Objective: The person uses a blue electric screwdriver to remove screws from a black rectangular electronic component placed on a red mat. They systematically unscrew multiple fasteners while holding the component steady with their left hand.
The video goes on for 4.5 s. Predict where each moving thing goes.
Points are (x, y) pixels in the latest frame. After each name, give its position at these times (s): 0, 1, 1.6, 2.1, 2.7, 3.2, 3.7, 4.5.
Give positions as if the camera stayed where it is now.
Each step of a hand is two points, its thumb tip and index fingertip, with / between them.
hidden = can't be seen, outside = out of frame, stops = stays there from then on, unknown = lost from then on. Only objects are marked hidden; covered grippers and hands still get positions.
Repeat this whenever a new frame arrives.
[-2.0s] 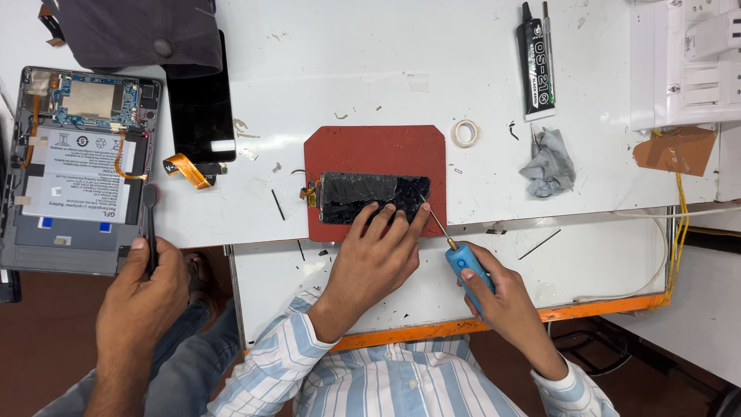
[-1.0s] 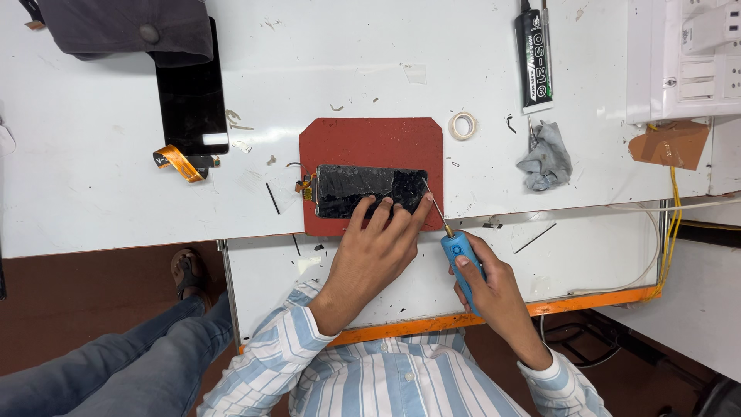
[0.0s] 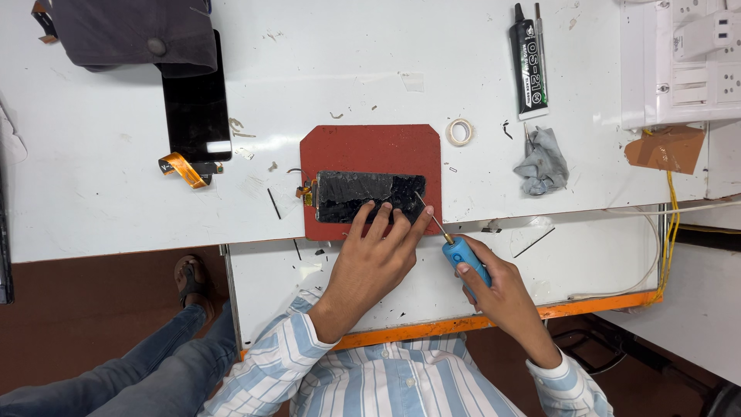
blue electric screwdriver: (464, 262) (463, 260) (463, 260) (453, 264) (463, 261) (476, 258) (476, 261) (448, 303)
cracked black phone screen: (369, 198) (369, 198) (369, 198) (369, 198) (368, 200) (367, 197) (365, 189) (375, 176)
left hand: (411, 249)/(427, 211) (410, 251)/(425, 213) (412, 248)/(426, 212) (412, 251)/(423, 214) (414, 242)/(425, 207) (396, 241)/(418, 220) (360, 264)/(367, 259) (412, 256)/(409, 251)
right hand: (456, 264)/(454, 241) (452, 264)/(454, 240) (454, 264)/(452, 238) (448, 267)/(443, 244) (456, 265)/(454, 238) (470, 258)/(468, 234) (469, 263)/(466, 238) (454, 305)/(429, 275)

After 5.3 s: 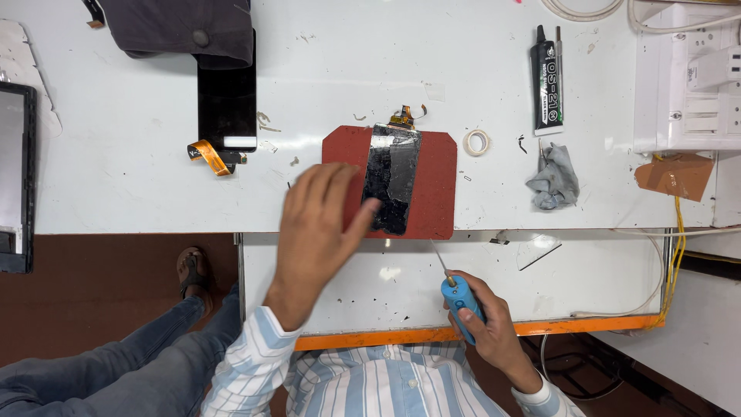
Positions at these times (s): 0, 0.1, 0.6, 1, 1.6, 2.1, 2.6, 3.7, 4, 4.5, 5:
blue electric screwdriver: (462, 302) (466, 300) (469, 291) (449, 291) (448, 290) (448, 292) (445, 293) (450, 301) (451, 303) (454, 302) (458, 309)
cracked black phone screen: (390, 181) (391, 180) (427, 186) stops
left hand: (373, 205)/(344, 165) (410, 227)/(369, 170) (411, 228)/(412, 164) (389, 256)/(397, 236) (391, 257)/(404, 231) (392, 266)/(405, 238) (391, 268)/(403, 237) (383, 268)/(399, 240) (383, 277)/(402, 242) (390, 285)/(411, 249) (385, 283)/(410, 247)
right hand: (460, 306)/(450, 276) (463, 304)/(455, 273) (464, 291)/(458, 264) (440, 293)/(435, 267) (439, 292)/(437, 270) (439, 294)/(435, 272) (438, 296)/(434, 273) (446, 295)/(435, 276) (448, 294)/(435, 277) (454, 293)/(439, 279) (456, 294)/(436, 291)

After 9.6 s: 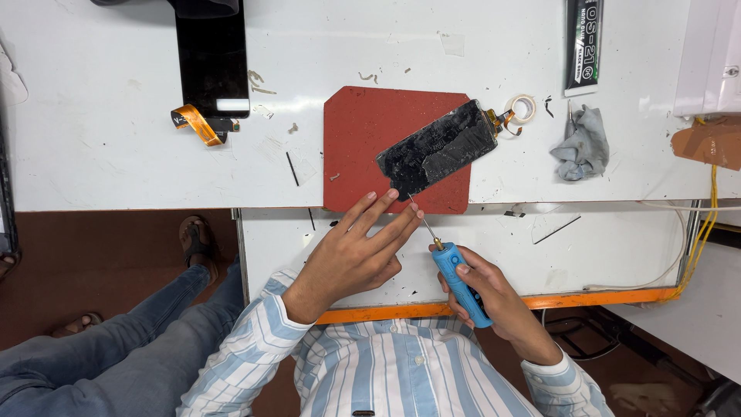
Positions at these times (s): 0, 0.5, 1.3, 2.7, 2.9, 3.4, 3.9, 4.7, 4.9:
blue electric screwdriver: (459, 279) (454, 277) (452, 286) (473, 268) (468, 268) (446, 267) (437, 273) stops
left hand: (397, 259)/(417, 218) (397, 256)/(417, 218) (415, 222)/(410, 208) (412, 229)/(406, 216) (402, 221)/(409, 211) (412, 231)/(416, 194) (410, 229)/(418, 195) (409, 231)/(423, 204) (409, 231)/(423, 202)
right hand: (458, 266)/(436, 250) (454, 265)/(434, 251) (456, 282)/(431, 257) (476, 262)/(458, 238) (470, 264)/(454, 238) (447, 256)/(430, 242) (441, 259)/(421, 245) (443, 259)/(425, 242) (444, 259)/(426, 242)

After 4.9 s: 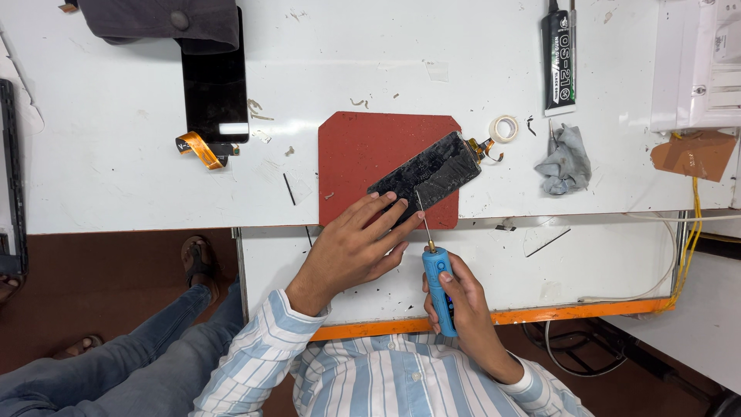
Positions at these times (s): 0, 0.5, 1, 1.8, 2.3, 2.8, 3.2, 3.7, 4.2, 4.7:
blue electric screwdriver: (439, 284) (442, 282) (456, 274) (448, 279) (445, 276) (444, 278) (441, 280) (442, 279) stops
right hand: (442, 273)/(424, 257) (443, 272)/(425, 254) (451, 268)/(443, 247) (446, 269)/(433, 251) (445, 266)/(432, 246) (444, 267)/(430, 249) (444, 267)/(427, 247) (445, 267)/(426, 248) (446, 267)/(426, 249) (450, 265)/(432, 247)

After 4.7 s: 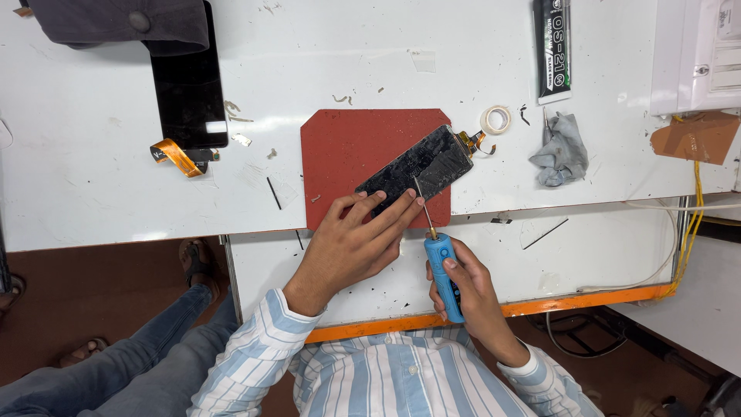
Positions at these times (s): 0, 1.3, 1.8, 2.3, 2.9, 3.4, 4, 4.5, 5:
blue electric screwdriver: (443, 271) (449, 272) (450, 271) (451, 271) (451, 269) (519, 252) (429, 277) (423, 297) (428, 313)
left hand: (394, 236)/(416, 205) (391, 231)/(415, 206) (393, 233)/(417, 205) (387, 227)/(418, 205) (400, 231)/(417, 201) (401, 230)/(418, 200) (402, 224)/(401, 215) (379, 243)/(384, 239) (385, 264)/(387, 262)
right hand: (446, 259)/(428, 240) (450, 264)/(437, 242) (451, 263)/(439, 242) (452, 263)/(438, 242) (454, 262)/(439, 243) (535, 240)/(511, 210) (436, 273)/(413, 242) (430, 295)/(406, 258) (441, 320)/(414, 271)

